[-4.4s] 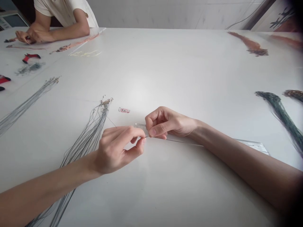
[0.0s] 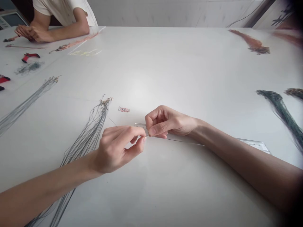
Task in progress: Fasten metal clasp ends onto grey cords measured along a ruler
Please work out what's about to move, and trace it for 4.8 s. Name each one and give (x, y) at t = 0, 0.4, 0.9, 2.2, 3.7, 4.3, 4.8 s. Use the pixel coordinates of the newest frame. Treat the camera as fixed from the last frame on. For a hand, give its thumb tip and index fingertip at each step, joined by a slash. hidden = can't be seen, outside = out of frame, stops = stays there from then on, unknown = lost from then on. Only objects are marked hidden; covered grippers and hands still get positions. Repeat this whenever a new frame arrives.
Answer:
grey cord with metal clasp: (147, 136) (147, 136) (146, 136) (135, 121) outside outside outside
left hand: (142, 133)/(142, 142) (142, 134)/(142, 142) (141, 133)/(141, 141) (135, 123)/(135, 127) unknown
right hand: (149, 136)/(157, 136) (148, 136)/(157, 136) (149, 135)/(157, 137) (156, 92)/(165, 103) unknown

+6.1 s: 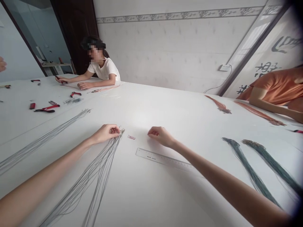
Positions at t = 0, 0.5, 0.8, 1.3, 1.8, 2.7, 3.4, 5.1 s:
grey cord with metal clasp: hidden hidden hidden hidden hidden (121, 126) (123, 126) (147, 140)
left hand: (121, 130)/(119, 131) (119, 129)/(118, 128) (116, 133)/(118, 130) (118, 128)/(116, 131) (119, 128)/(119, 127) (122, 125)/(121, 123) (122, 125)/(122, 126) (149, 142)/(148, 142)
right hand: (152, 135)/(150, 137) (123, 123)/(122, 123) (122, 125)/(121, 125) (122, 122)/(124, 125) (123, 121)/(125, 123) (124, 125)/(123, 125) (126, 126)/(124, 125) outside

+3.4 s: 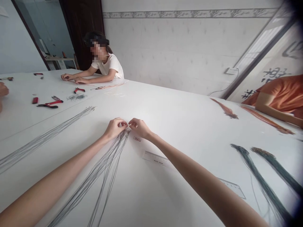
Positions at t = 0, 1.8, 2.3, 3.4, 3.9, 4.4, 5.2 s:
grey cord with metal clasp: (128, 126) (154, 142) (150, 140) (149, 143) (147, 148) stops
left hand: (127, 125)/(127, 125) (157, 145)/(155, 145) (151, 140)/(152, 141) (145, 143)/(146, 145) (143, 147)/(144, 150) (143, 149)/(145, 153) (143, 156)/(144, 153)
right hand: (131, 126)/(128, 125) outside (153, 141)/(153, 141) (155, 144)/(154, 145) (153, 150)/(153, 151) stops

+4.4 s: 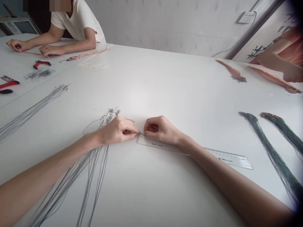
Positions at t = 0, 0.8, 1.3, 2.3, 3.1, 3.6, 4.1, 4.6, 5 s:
left hand: (136, 134)/(140, 138) (137, 142)/(138, 138) stops

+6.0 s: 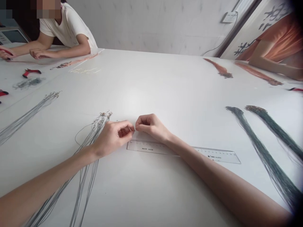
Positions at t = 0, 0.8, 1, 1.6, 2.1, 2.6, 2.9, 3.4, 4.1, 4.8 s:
grey cord with metal clasp: (134, 131) (139, 131) (140, 132) (141, 133) (142, 137) (143, 139) stops
left hand: (132, 133)/(133, 136) (135, 132)/(138, 136) (137, 132)/(139, 136) (137, 133)/(138, 136) (138, 136)/(140, 140) (138, 138)/(141, 144) (139, 139)/(142, 146) (138, 139)/(142, 146) stops
right hand: (139, 128)/(139, 131) (142, 131)/(145, 134) (143, 132)/(146, 135) (144, 133)/(146, 135) (146, 138)/(150, 138) (147, 139)/(153, 140) (148, 140)/(153, 140) stops

